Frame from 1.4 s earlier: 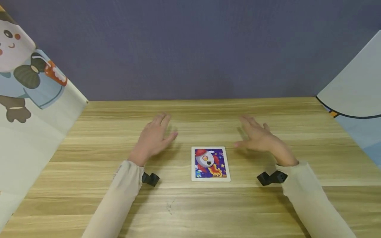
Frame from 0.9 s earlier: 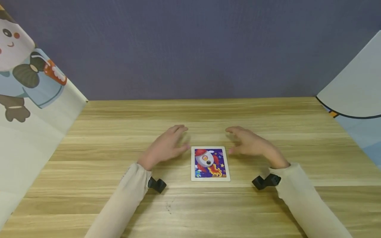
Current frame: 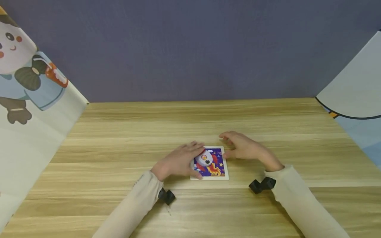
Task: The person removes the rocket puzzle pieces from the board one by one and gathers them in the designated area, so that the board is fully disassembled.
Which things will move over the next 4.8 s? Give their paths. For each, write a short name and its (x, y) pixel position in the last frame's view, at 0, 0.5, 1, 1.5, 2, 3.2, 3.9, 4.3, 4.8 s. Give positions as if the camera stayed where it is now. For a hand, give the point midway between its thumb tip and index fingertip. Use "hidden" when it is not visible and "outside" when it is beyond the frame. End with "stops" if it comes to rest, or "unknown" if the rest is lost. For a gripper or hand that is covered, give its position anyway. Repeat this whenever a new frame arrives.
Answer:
white-framed rocket puzzle board: (209, 163) (205, 157) (201, 151) stops
purple corner puzzle piece: (217, 153) (212, 147) (208, 142) (208, 142) (208, 142) (208, 141) (208, 141) (208, 141) (212, 141)
red and purple edge puzzle piece: (218, 161) (213, 156) (209, 150) stops
orange flame corner puzzle piece: (218, 171) (214, 165) (210, 159) stops
right hand: (223, 146) (217, 148) (214, 144) (213, 144) (213, 142) (213, 142) (213, 139) (212, 139) (216, 138)

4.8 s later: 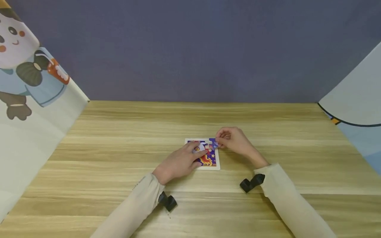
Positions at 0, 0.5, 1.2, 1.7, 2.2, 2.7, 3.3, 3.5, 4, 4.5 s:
purple corner puzzle piece: (214, 143) (222, 140) (238, 137) (249, 138) (254, 139) (257, 140) stops
right hand: (218, 140) (226, 136) (244, 134) (254, 134) (261, 135) (264, 136) (264, 136) (265, 136) (265, 135) (259, 135)

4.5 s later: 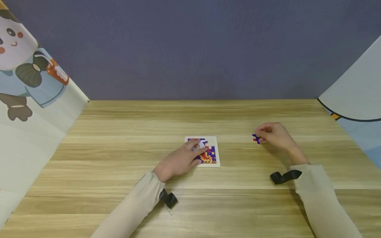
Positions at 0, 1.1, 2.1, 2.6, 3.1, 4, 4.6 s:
right hand: (259, 132) (230, 136) (217, 144) (215, 148) stops

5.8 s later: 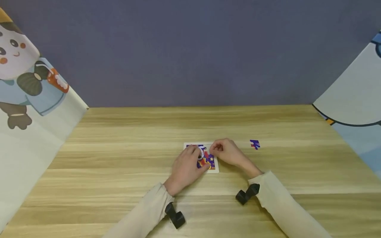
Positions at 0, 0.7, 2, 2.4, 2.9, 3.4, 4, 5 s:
red and purple edge puzzle piece: (209, 156) (210, 155) (210, 154) (211, 154) (211, 153) (212, 155) (223, 157) (255, 157)
left hand: (206, 162) (207, 162) (206, 162) (206, 161) (204, 159) (198, 165) stops
right hand: (212, 153) (214, 151) (214, 151) (215, 152) (215, 151) (216, 152) (227, 153) (260, 152)

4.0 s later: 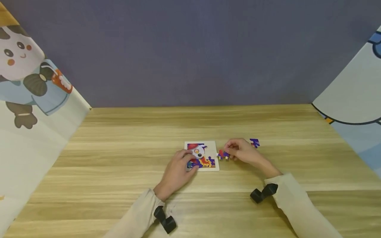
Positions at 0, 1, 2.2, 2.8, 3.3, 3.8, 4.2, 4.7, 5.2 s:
red and purple edge puzzle piece: (223, 155) (255, 154) (257, 154) stops
right hand: (227, 151) (260, 151) (263, 151) (263, 151) (262, 151) (250, 155) (239, 156) (224, 157) (213, 158)

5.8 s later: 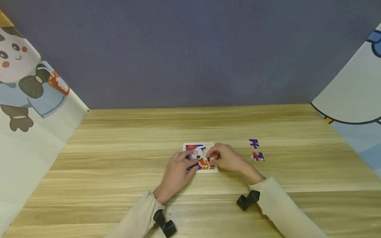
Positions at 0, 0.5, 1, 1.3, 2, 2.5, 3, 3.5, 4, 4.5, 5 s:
orange flame corner puzzle piece: (208, 165) (208, 165) (208, 165) (208, 165) (208, 164) (208, 165) (208, 165) (213, 165) (225, 166) (237, 165) (245, 167)
right hand: (210, 161) (210, 162) (211, 161) (210, 162) (210, 161) (211, 160) (210, 159) (215, 159) (227, 161) (239, 160) (248, 161)

